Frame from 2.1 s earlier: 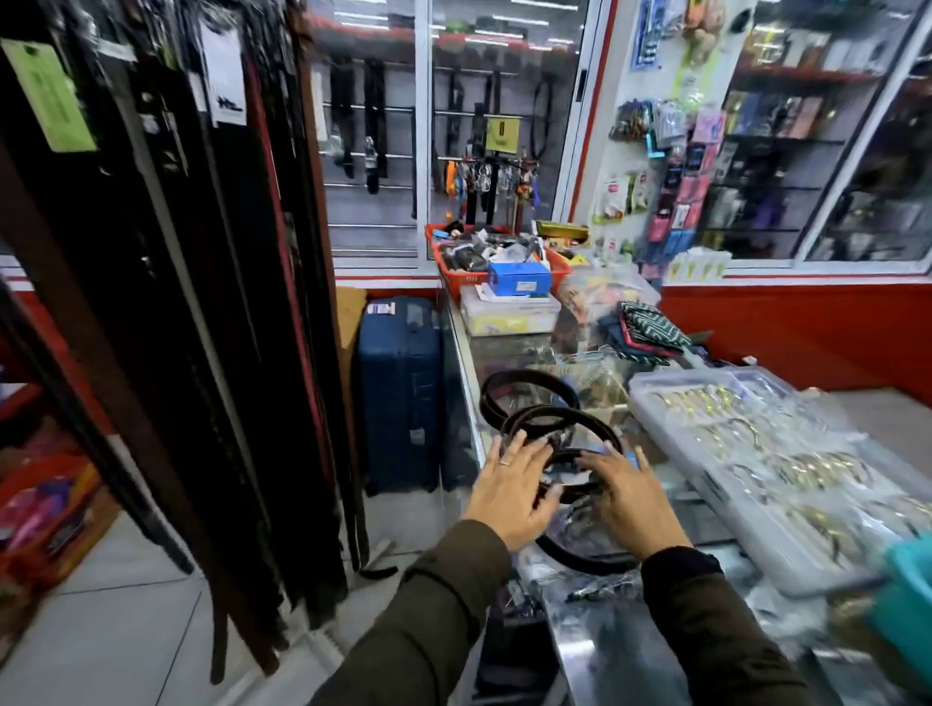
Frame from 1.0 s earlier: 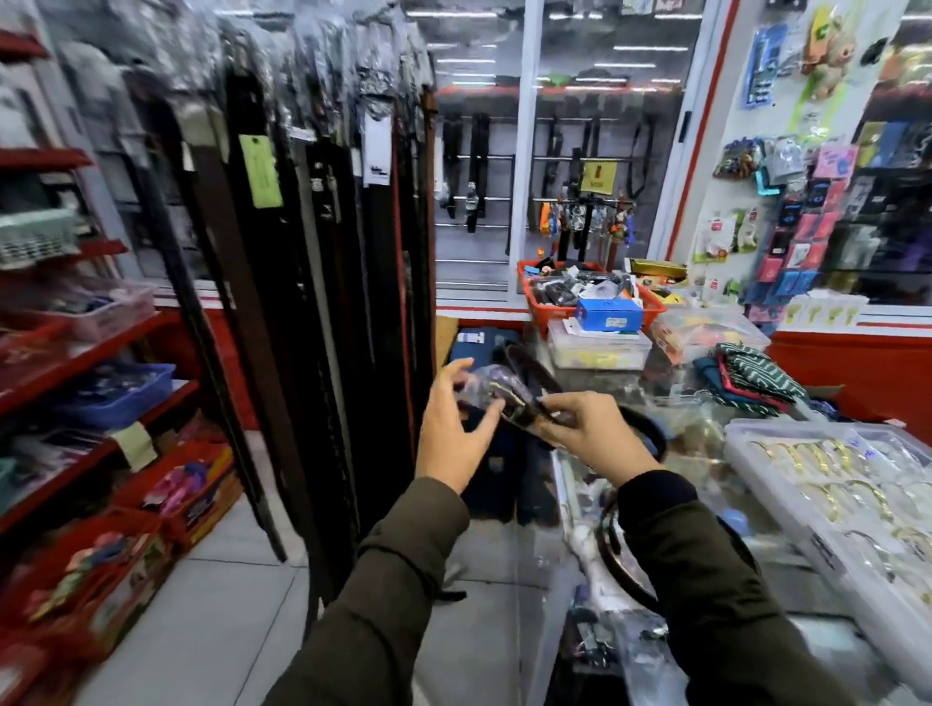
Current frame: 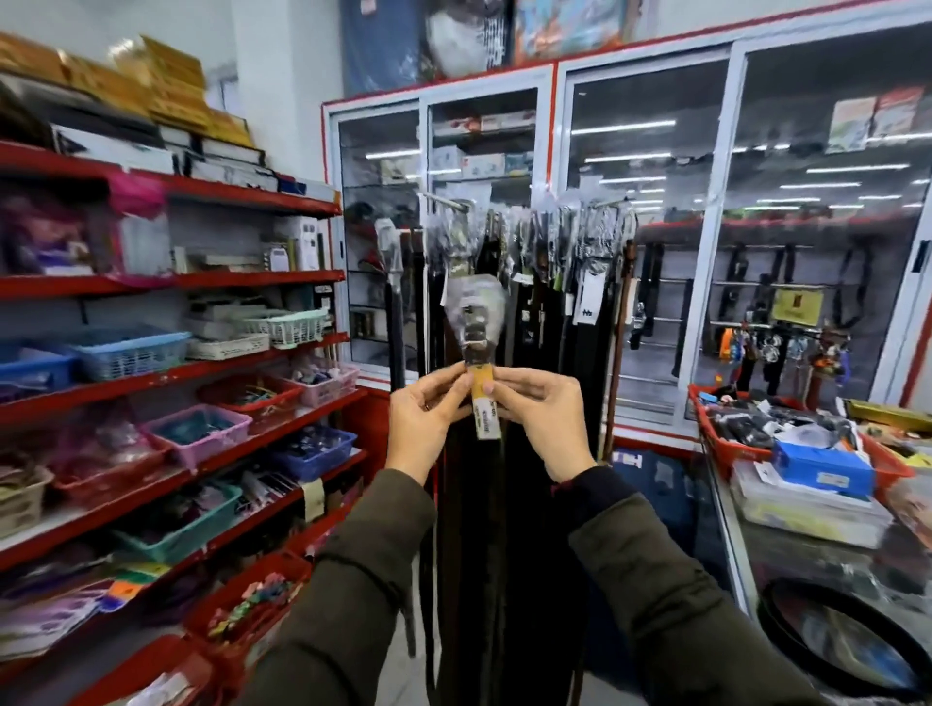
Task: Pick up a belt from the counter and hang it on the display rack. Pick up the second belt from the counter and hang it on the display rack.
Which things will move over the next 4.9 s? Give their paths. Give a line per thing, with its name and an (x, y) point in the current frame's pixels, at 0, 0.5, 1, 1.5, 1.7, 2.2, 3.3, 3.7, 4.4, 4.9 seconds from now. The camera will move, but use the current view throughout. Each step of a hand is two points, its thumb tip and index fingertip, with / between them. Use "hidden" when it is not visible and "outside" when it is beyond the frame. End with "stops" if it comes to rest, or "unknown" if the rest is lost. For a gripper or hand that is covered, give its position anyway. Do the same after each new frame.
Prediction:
dark belt with yellow barcode tag: (485, 480) (437, 401) (416, 383) (438, 391) (450, 415) stops
dark belt with yellow and white tag: outside outside outside outside outside outside outside outside (603, 612) (527, 533)
left hand: (467, 384)/(468, 367) (414, 246)/(416, 243) (412, 235)/(415, 238) (431, 271)/(434, 260) (459, 298)/(451, 269) (593, 469)/(585, 425) outside outside (596, 498)/(594, 489) (518, 386)/(516, 374)
right hand: (487, 385)/(489, 375) (437, 246)/(437, 245) (431, 238)/(429, 242) (466, 266)/(452, 272) (499, 307)/(505, 290) (625, 473)/(648, 433) outside outside (607, 556)/(601, 540) (542, 437)/(540, 429)

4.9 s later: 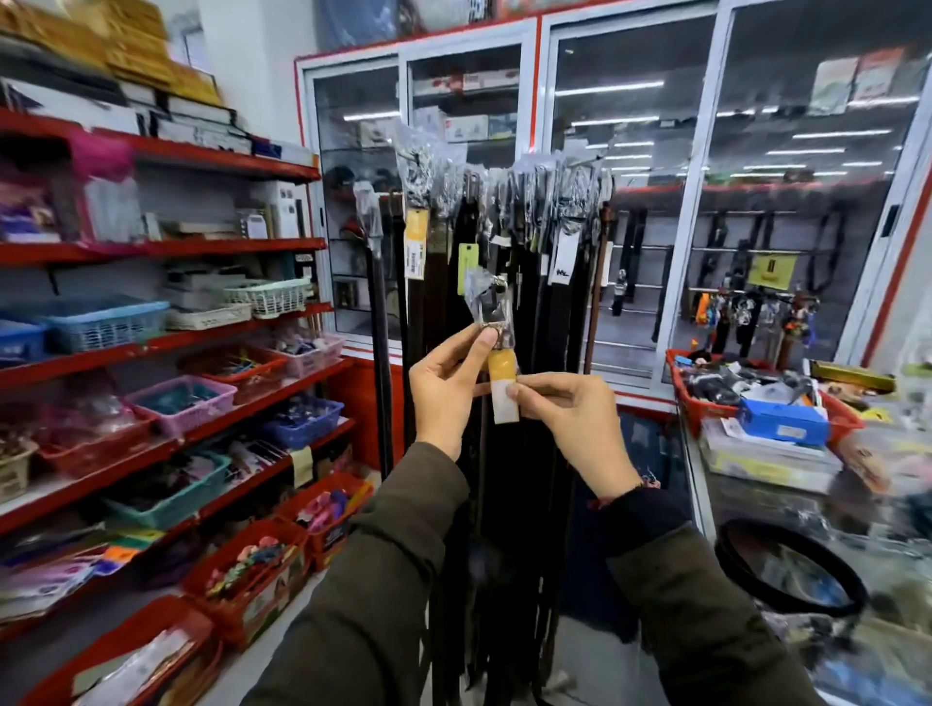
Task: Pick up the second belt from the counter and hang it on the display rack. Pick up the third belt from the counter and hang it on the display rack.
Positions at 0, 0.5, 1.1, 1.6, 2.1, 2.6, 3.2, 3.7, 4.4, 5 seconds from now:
dark belt with yellow and white tag: (498, 473) (408, 364) (380, 339) (468, 301) stops
black belt with orange buckle tag: (789, 571) (789, 571) (789, 571) (789, 571) (789, 571) (789, 571) (786, 585) (702, 541) (605, 494) (597, 386)
left hand: (491, 339)/(490, 329) (410, 238)/(410, 229) (389, 226)/(393, 226) (465, 330)/(449, 285) (611, 476)/(603, 431) (789, 621)/(761, 561) (734, 600)/(747, 589) (660, 522)/(650, 511) (600, 417)/(594, 402) (586, 268)/(582, 263)
right hand: (513, 387)/(512, 380) (432, 248)/(430, 246) (408, 236)/(407, 239) (514, 330)/(521, 295) (652, 493)/(667, 450) (830, 643)/(827, 578) (793, 639)/(786, 628) (700, 554)/(696, 540) (623, 431)/(618, 417) (614, 256)/(614, 248)

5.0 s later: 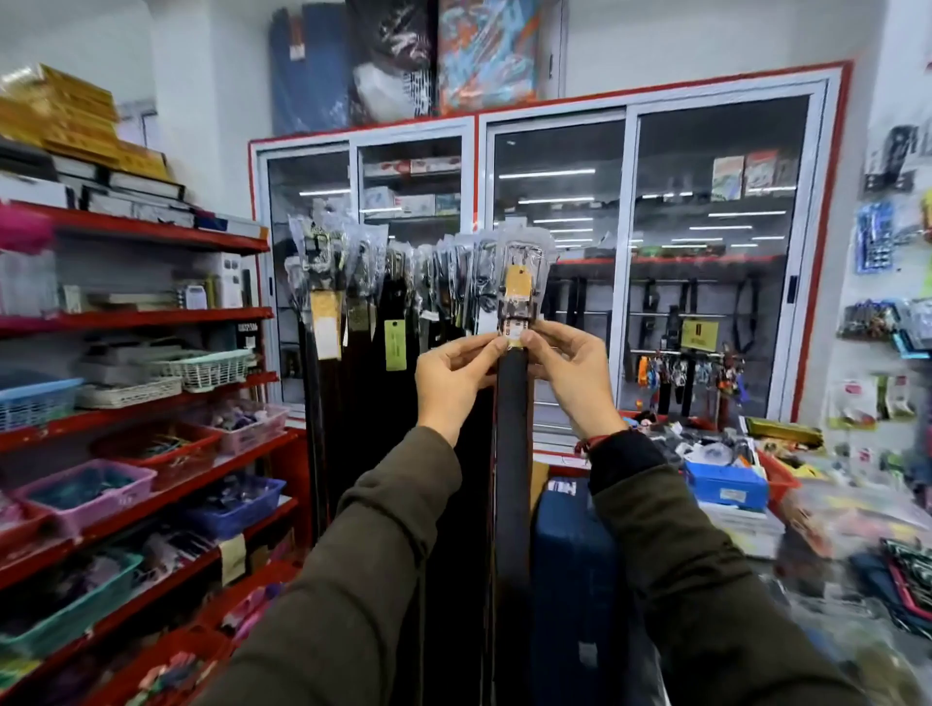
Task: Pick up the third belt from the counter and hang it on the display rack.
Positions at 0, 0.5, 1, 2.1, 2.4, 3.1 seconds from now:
black belt with orange buckle tag: (513, 473) (511, 446) (503, 453) stops
left hand: (500, 347)/(498, 341) (501, 319)/(500, 316) (495, 320)/(484, 281) (427, 313)/(414, 258) (318, 307)/(298, 245) (330, 330)/(323, 284)
right hand: (526, 334)/(528, 326) (523, 311)/(520, 312) (535, 321)/(548, 283) (468, 325)/(480, 271) (358, 327)/(370, 269) (351, 330)/(350, 280)

